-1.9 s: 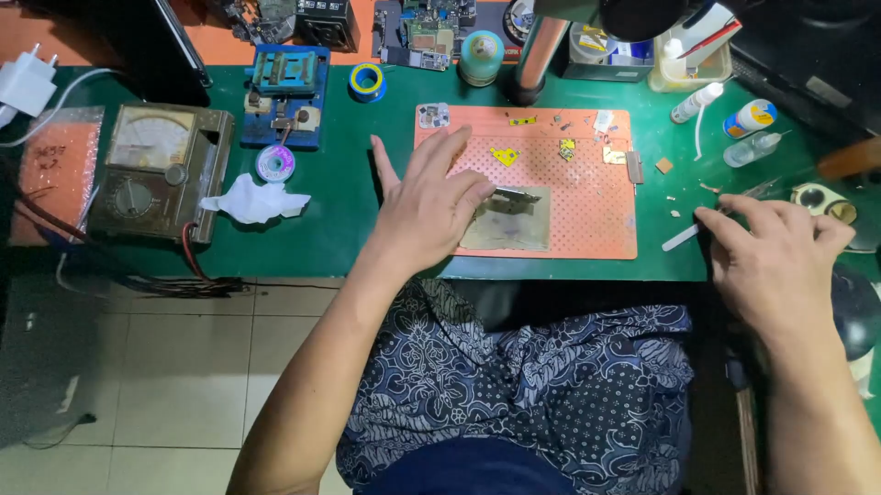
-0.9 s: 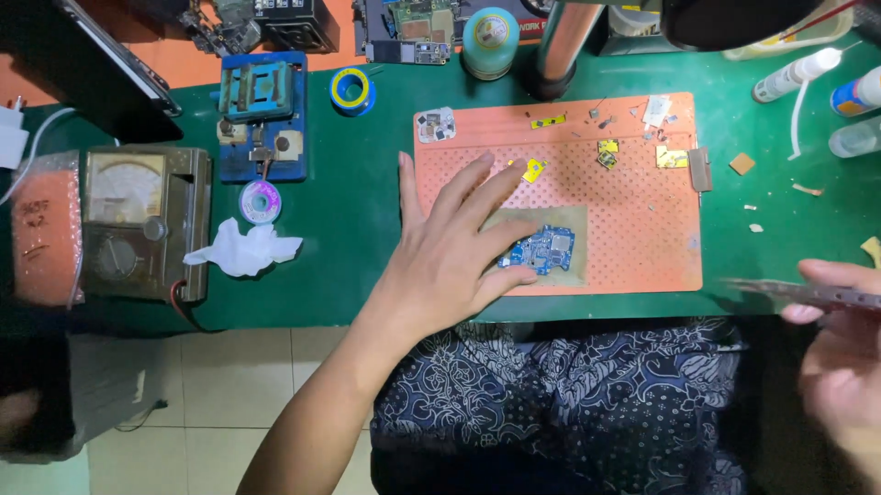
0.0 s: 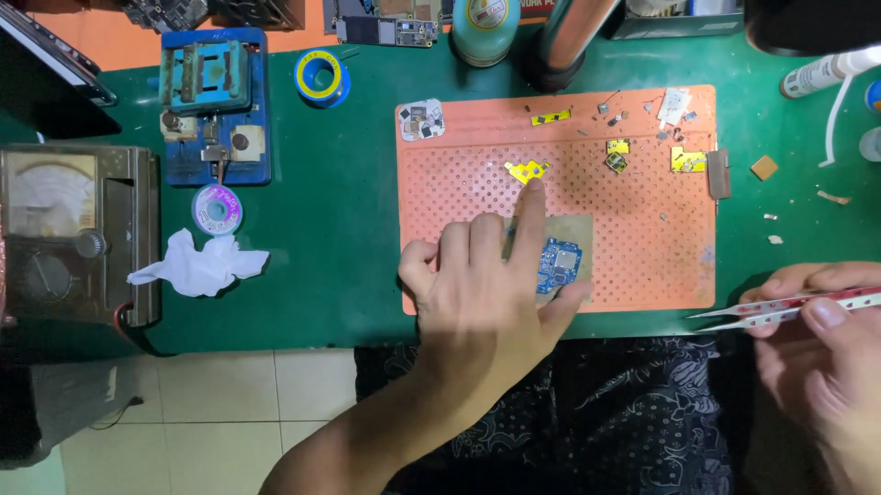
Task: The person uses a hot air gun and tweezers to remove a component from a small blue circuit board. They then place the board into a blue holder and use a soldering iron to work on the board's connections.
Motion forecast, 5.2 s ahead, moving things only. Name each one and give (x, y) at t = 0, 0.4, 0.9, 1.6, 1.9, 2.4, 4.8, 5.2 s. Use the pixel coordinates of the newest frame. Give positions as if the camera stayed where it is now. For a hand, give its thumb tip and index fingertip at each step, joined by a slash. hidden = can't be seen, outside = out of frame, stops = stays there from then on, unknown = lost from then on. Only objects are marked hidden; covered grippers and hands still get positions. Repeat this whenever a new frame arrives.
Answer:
small blue circuit board: (553, 265) (545, 285) (558, 272) (533, 269) (531, 270) (535, 273) (555, 250) (555, 250)
metal tweezers: (798, 307) (814, 305) (810, 301) (799, 306) (797, 305) (794, 307) (825, 313) (852, 318)
left hand: (592, 274)/(528, 187) (527, 318)/(588, 195) (565, 312)/(557, 206) (499, 304)/(503, 203) (487, 297)/(501, 204) (493, 289)/(504, 208) unknown
right hand: (813, 304)/(824, 286) (806, 307)/(817, 287) (809, 310)/(820, 285) (811, 312)/(817, 287) (811, 314)/(815, 288) (812, 316)/(813, 287) (764, 327)/(775, 301) (784, 319)/(789, 297)

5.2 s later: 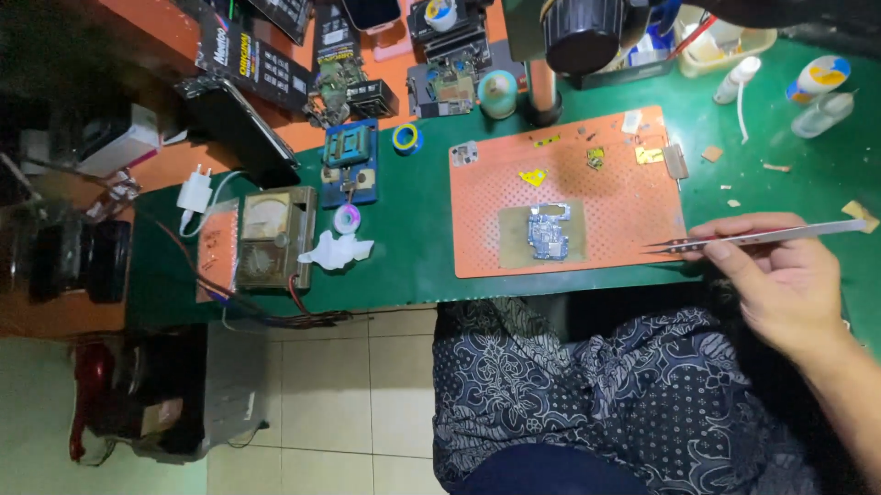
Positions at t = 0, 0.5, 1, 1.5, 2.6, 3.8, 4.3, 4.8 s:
metal tweezers: (757, 238) (677, 237) (636, 239) (636, 228) (637, 229) (633, 227) stops
teal hot air gun: hidden (327, 165) (455, 143) (472, 152) (476, 155) (470, 146) (454, 143) (461, 173)
left hand: (30, 216)/(66, 200) (378, 106)/(412, 100) (458, 144)/(489, 150) (499, 132)/(509, 165) (497, 141)/(513, 167) (478, 128)/(503, 149) (459, 146)/(487, 143) (465, 192)/(506, 177)
right hand: (710, 246)/(713, 232) (655, 246)/(654, 228) (607, 249)/(608, 235) (609, 239)/(613, 226) (612, 235)/(629, 225) (599, 239)/(601, 228) (594, 239)/(599, 231) (588, 233)/(595, 221)

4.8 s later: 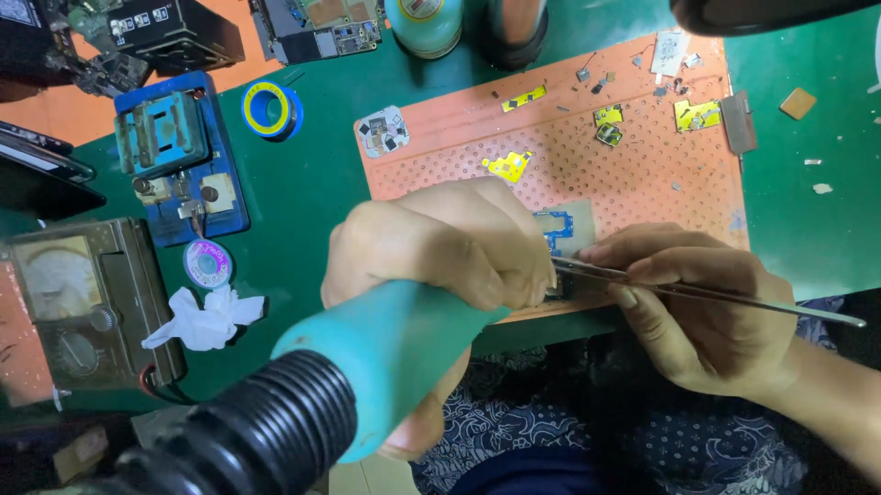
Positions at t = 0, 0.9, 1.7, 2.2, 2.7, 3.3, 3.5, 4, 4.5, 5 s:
teal hot air gun: (392, 346) (408, 361) (398, 364) (408, 363) (406, 362) (412, 361) (417, 360) (399, 359) (415, 364) (423, 360)
left hand: (421, 462)/(505, 311) (437, 453)/(519, 318) (438, 470)/(516, 319) (445, 467)/(517, 320) (436, 463)/(512, 319) (448, 469)/(519, 317) (450, 463)/(516, 317) (444, 466)/(516, 317) (450, 473)/(519, 322) (444, 474)/(519, 331)

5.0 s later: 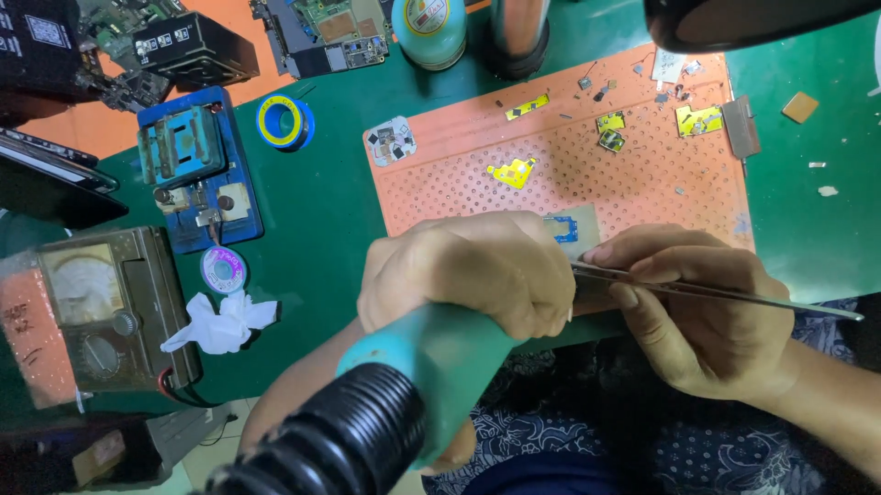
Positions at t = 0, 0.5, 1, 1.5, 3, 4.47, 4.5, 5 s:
metal tweezers: (713, 292) (712, 292) (708, 292) (707, 293) (695, 298) (714, 295) stops
teal hot air gun: (429, 362) (426, 350) (421, 358) (413, 350) (365, 377) (421, 358) (421, 360) (437, 360)
left hand: (449, 467)/(521, 334) (448, 457)/(507, 321) (460, 459)/(519, 322) (451, 446)/(512, 317) (390, 470)/(490, 338) (454, 459)/(523, 335) (454, 456)/(521, 330) (467, 449)/(527, 322)
right hand: (625, 292)/(643, 271) (624, 293)/(644, 270) (622, 292)/(636, 275) (622, 292)/(637, 275) (614, 297)/(627, 280) (625, 297)/(645, 274) stops

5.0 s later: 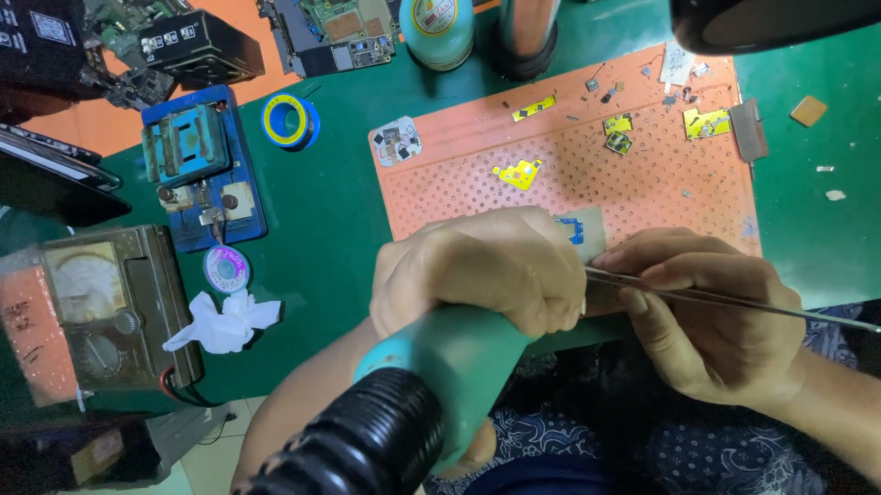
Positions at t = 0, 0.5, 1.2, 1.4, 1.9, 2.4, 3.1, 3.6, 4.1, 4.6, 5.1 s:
metal tweezers: (727, 300) (717, 299) (715, 303) (707, 305) (704, 305) (703, 304) (704, 303) (705, 303) (723, 295) (724, 298) (702, 306)
teal hot air gun: (447, 364) (434, 379) (437, 366) (388, 370) (385, 373) (389, 370) (410, 361) (418, 356) (423, 355) (412, 363) (378, 375)
left hand: (480, 456)/(537, 327) (481, 457)/(531, 330) (461, 458)/(523, 322) (425, 476)/(505, 334) (414, 476)/(502, 346) (423, 471)/(506, 336) (442, 458)/(510, 323) (442, 450)/(516, 319) (460, 453)/(521, 321) (455, 459)/(520, 325) (413, 479)/(502, 334)
right hand: (634, 296)/(651, 280) (630, 297)/(651, 280) (627, 300)/(635, 287) (623, 304)/(634, 287) (618, 300)/(627, 289) (619, 300)/(629, 286) (619, 300)/(632, 285) (620, 299)/(630, 286) (634, 291)/(646, 290) (632, 294)/(646, 285) (620, 303)/(627, 290)

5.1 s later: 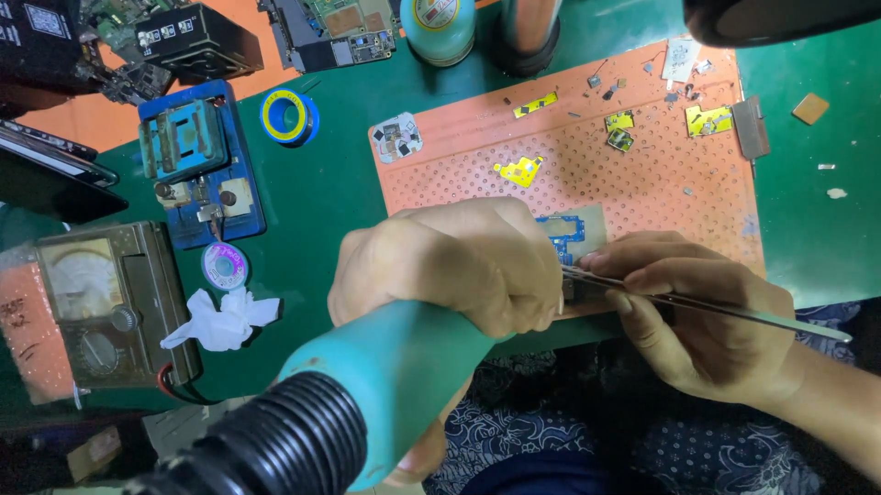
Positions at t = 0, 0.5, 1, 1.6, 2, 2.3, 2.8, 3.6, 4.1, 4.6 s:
metal tweezers: (708, 304) (706, 302) (706, 302) (708, 303) (708, 303) (707, 302) (714, 300) (733, 296) (711, 304) (708, 304)
teal hot air gun: (390, 371) (398, 369) (404, 367) (440, 345) (448, 348) (421, 352) (416, 350) (453, 354) (380, 369) (384, 368)
left hand: (427, 476)/(513, 331) (442, 471)/(520, 333) (438, 466)/(522, 332) (473, 450)/(532, 311) (484, 436)/(535, 315) (463, 454)/(523, 316) (449, 456)/(520, 316) (485, 449)/(541, 317) (409, 470)/(503, 333) (413, 469)/(507, 331)
right hand: (625, 301)/(632, 288) (626, 301)/(636, 284) (625, 298)/(636, 283) (628, 300)/(636, 282) (624, 298)/(640, 282) (623, 299)/(631, 287) (629, 298)/(639, 282) (637, 291)/(650, 281) (624, 299)/(632, 289) (624, 302)/(641, 285)

